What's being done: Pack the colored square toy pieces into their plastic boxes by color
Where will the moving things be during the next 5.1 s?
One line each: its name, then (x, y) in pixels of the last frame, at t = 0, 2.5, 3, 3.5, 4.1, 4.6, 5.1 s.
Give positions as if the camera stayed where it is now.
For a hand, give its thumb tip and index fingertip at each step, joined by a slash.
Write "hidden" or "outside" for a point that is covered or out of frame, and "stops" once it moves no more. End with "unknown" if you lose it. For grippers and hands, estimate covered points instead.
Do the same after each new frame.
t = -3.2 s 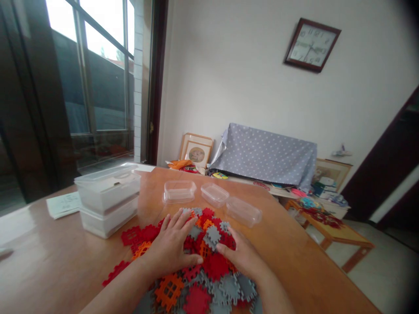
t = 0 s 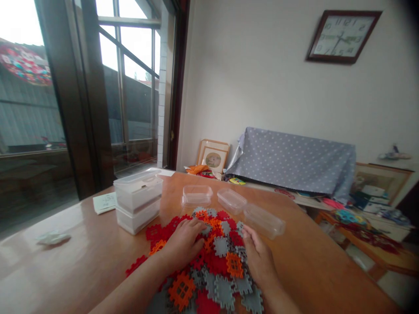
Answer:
stack of two white lidded plastic boxes: (138, 202) (157, 194) (161, 190) (164, 190) stops
small gray square toy piece: hidden hidden hidden hidden (220, 241) (218, 235) (215, 225)

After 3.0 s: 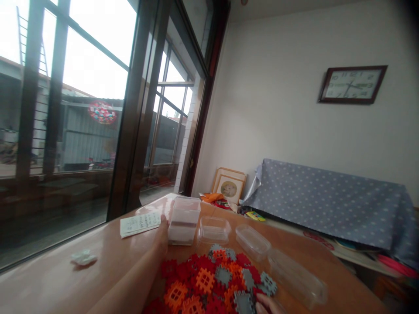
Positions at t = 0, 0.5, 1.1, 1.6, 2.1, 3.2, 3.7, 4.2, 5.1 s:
small gray square toy piece: hidden hidden (246, 298) (243, 287) (241, 273) (291, 304) (293, 313) outside outside
left hand: (166, 216)/(177, 219) (181, 239)/(180, 240) outside/(246, 294) (235, 292)/(240, 288) (236, 274)/(233, 287) outside/(258, 311) outside/(251, 313) outside/(240, 300) outside

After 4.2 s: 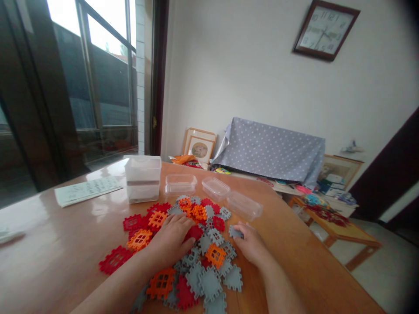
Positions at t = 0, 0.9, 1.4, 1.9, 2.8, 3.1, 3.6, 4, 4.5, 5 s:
small gray square toy piece: hidden (202, 243) (205, 242) (199, 216) (209, 227) (233, 215) (234, 231) stops
left hand: (192, 240)/(196, 230) (199, 256)/(203, 243) (196, 252)/(203, 244) (193, 221)/(189, 218) unknown
right hand: (236, 237)/(231, 229) (213, 245)/(210, 233) (213, 240)/(211, 235) (209, 244)/(206, 234) (213, 240)/(216, 220) (234, 225)/(237, 212) (238, 236)/(239, 232) (238, 238)/(239, 235) (228, 238)/(227, 221) (194, 297)/(188, 247)

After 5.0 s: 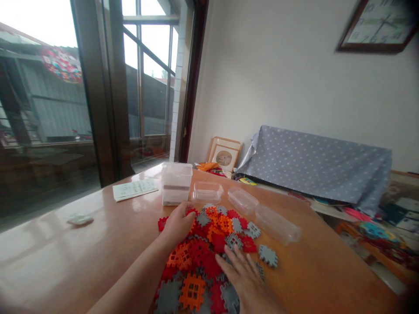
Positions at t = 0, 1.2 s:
left hand: (193, 213)/(194, 208) (207, 244)/(217, 243)
right hand: outside/(216, 259) (237, 251)/(233, 261)

